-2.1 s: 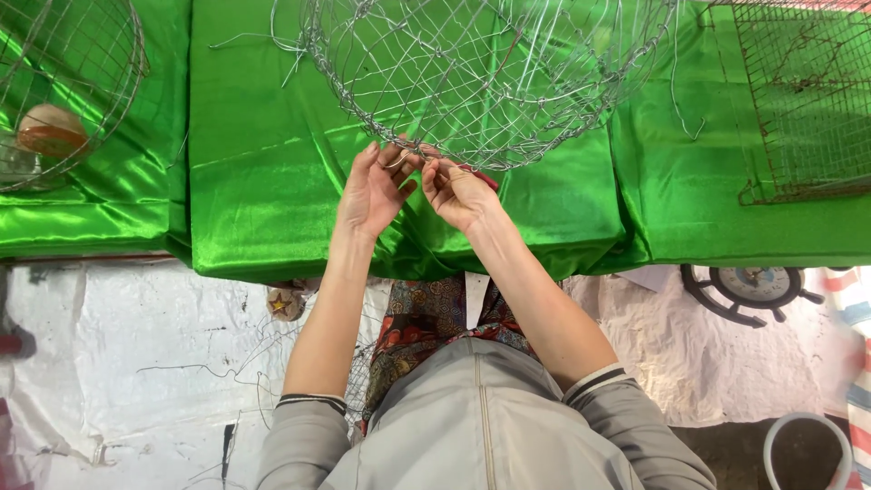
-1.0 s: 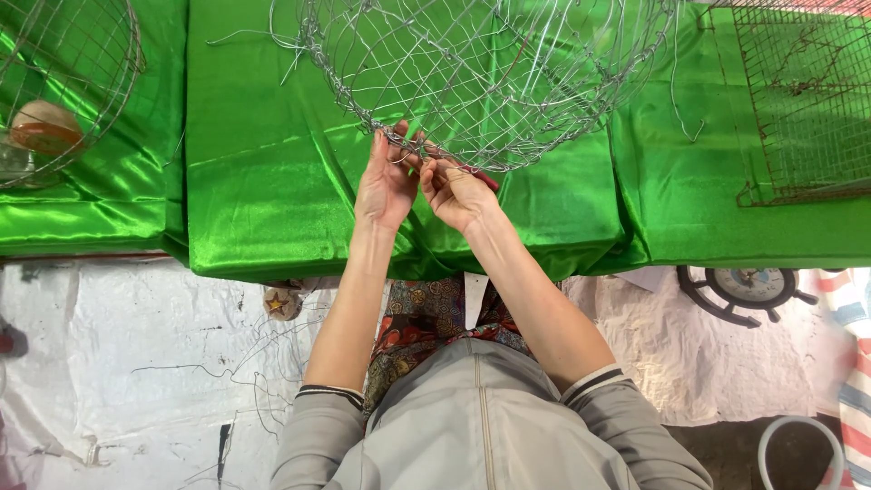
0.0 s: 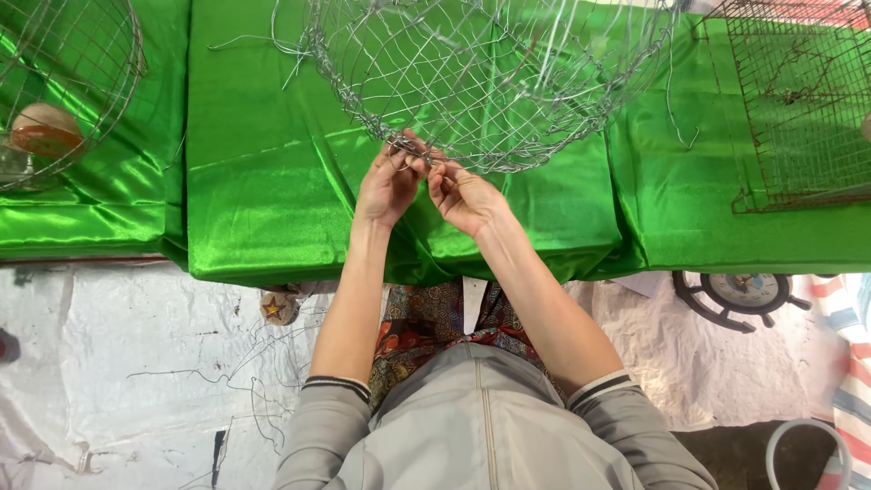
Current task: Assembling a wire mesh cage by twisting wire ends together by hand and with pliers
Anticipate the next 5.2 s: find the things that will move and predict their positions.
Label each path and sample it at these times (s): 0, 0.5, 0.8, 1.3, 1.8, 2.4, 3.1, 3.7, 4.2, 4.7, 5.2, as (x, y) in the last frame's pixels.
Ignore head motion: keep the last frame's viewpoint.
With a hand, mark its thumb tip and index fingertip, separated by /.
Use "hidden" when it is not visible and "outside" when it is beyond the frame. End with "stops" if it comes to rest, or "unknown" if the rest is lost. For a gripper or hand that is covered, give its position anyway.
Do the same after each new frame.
round silver wire mesh cage: (490, 68) (504, 48) (506, 45) (501, 45) (505, 46) (499, 59) (492, 69) (490, 69) (495, 69) stops
left hand: (408, 151)/(411, 131) (435, 130)/(443, 116) (439, 130)/(446, 117) (439, 141)/(448, 124) (400, 142)/(416, 129) (407, 140)/(415, 134) (398, 156)/(393, 154) (403, 160)/(400, 176) (396, 156)/(401, 176) (391, 152)/(387, 169) (386, 149)/(409, 160)
right hand: (436, 166)/(443, 162) (458, 159)/(466, 154) (463, 159)/(472, 153) (460, 159)/(467, 155) (455, 156)/(460, 151) (449, 162)/(449, 156) (439, 168)/(435, 158) (444, 173)/(439, 162) (443, 172)/(440, 161) (431, 174)/(434, 166) (438, 168)/(436, 153)

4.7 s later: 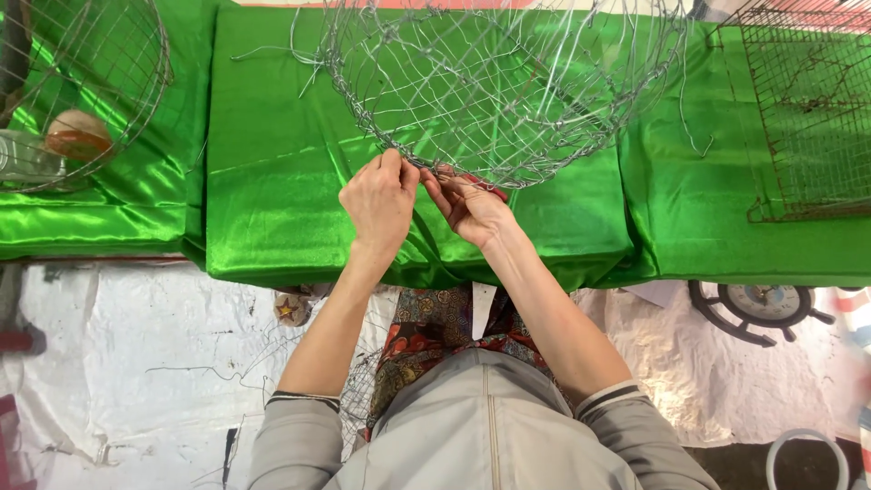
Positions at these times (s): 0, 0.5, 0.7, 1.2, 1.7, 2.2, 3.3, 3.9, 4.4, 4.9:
left hand: (400, 160)/(396, 177) (396, 157)/(418, 168) (401, 159)/(437, 152) (407, 155)/(419, 143) (405, 153)/(416, 154) (404, 151)/(417, 149) (437, 148)/(441, 136) (429, 166)/(415, 150) (425, 155)/(421, 154) (428, 155)/(422, 156)
right hand: (440, 181)/(443, 174) (447, 176)/(445, 162) (448, 175)/(445, 161) (447, 174)/(444, 160) (445, 173)/(445, 165) (442, 171)/(447, 166) (454, 167)/(458, 161) (458, 169)/(451, 156) (455, 169)/(452, 157) (452, 173)/(452, 165)

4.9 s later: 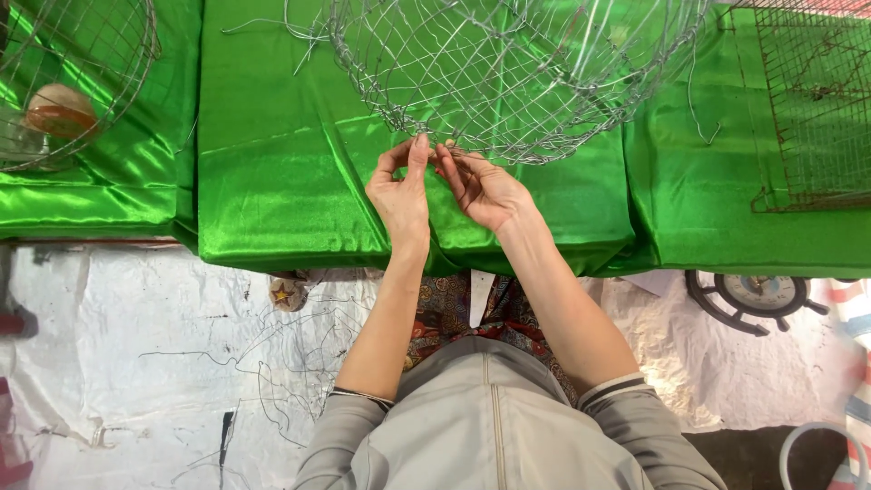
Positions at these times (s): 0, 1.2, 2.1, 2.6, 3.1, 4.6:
left hand: (429, 139)/(423, 139) (412, 133)/(429, 136) (410, 141)/(422, 132) (407, 136)/(431, 129) (413, 134)/(421, 119) (429, 149)/(424, 129)

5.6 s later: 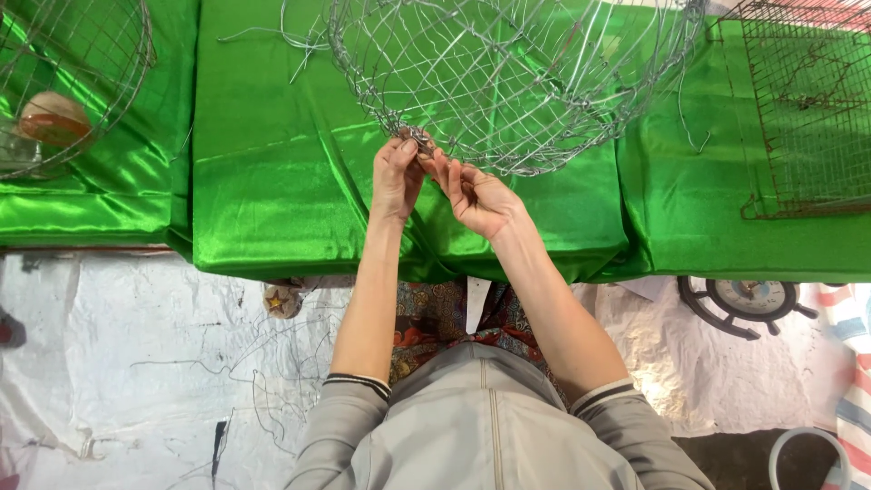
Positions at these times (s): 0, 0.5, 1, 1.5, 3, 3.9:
round silver wire mesh cage: (512, 73) (513, 75) (508, 73) (496, 75) (493, 73) (489, 80)
left hand: (413, 141)/(417, 139) (423, 133)/(425, 117) (416, 139)/(415, 123) (411, 159)/(410, 135) (409, 179)/(419, 147) (417, 175)/(426, 160)

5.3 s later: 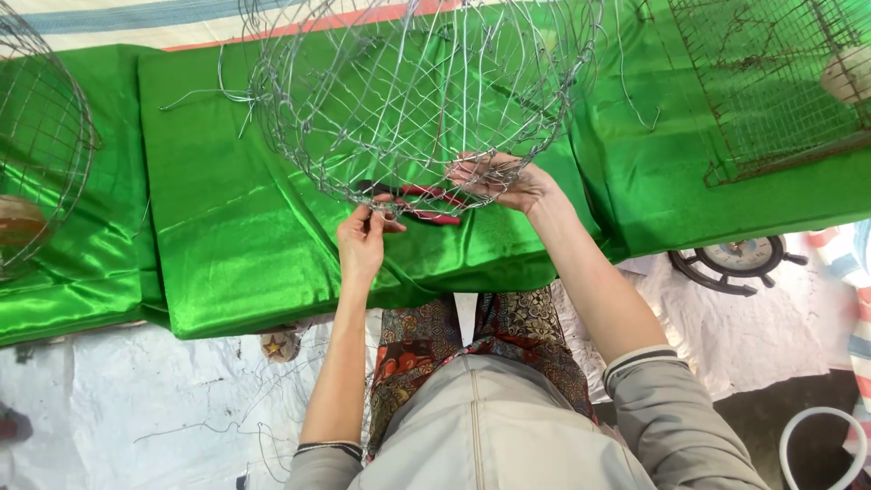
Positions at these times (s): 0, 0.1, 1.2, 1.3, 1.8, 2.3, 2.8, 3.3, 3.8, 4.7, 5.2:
round silver wire mesh cage: (422, 98) (426, 101) (440, 97) (441, 98) (438, 87) (441, 79) (437, 81) (442, 80) (440, 86) stops
left hand: (378, 212)/(386, 195) (374, 214)/(382, 192) (384, 211)/(393, 195) (384, 214)/(392, 205) (383, 212)/(397, 182) (390, 197)/(390, 159) (392, 187)/(398, 170) (385, 180)/(398, 164) (386, 198)/(392, 178) (392, 194)/(390, 186) (391, 192)/(394, 199)
right hand: (482, 159)/(461, 157) (476, 159)/(458, 155) (482, 152)/(457, 150) (485, 154)/(458, 152) (492, 145)/(462, 145) (494, 132)/(470, 138) (495, 132)/(469, 140) (498, 127)/(467, 141) (497, 133)/(464, 145) (493, 131)/(457, 144) (493, 132)/(457, 144)

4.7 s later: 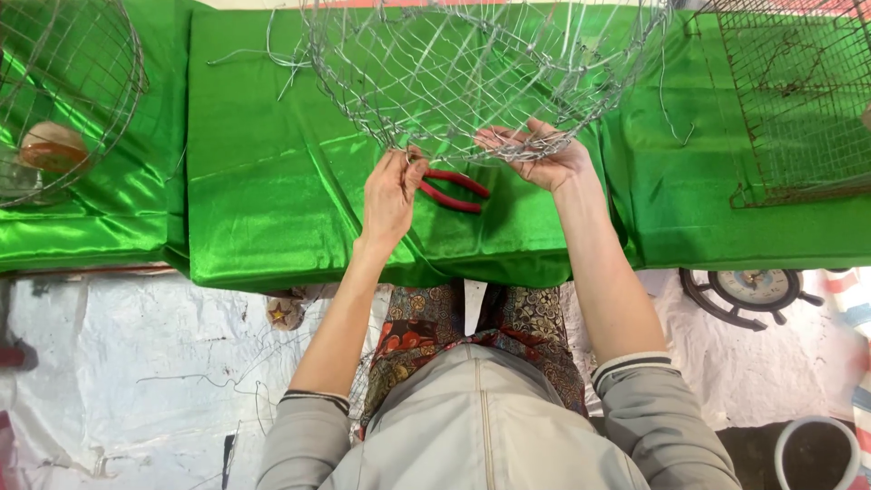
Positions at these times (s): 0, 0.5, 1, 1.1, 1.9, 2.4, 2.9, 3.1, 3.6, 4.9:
round silver wire mesh cage: (482, 69) (480, 71) (473, 74) (474, 74) (465, 72) (459, 84) (462, 79) (466, 78) (463, 67) (460, 25)
left hand: (423, 166)/(423, 159) (423, 165)/(424, 174) (423, 180)/(433, 165) (424, 178)/(434, 172) (402, 171)/(407, 185) (407, 190)/(410, 205) (425, 182)/(432, 197) (429, 176)/(434, 194) (420, 151)/(435, 189) (411, 123)/(403, 133)
right hand: (528, 121)/(491, 130) (528, 122)/(491, 130) (535, 118)/(496, 130) (533, 119)/(494, 130) (512, 141)/(481, 138) (518, 145)/(483, 148) (529, 167)/(497, 162) (470, 183)/(460, 164) (438, 183)/(445, 167) (421, 80)/(415, 72)

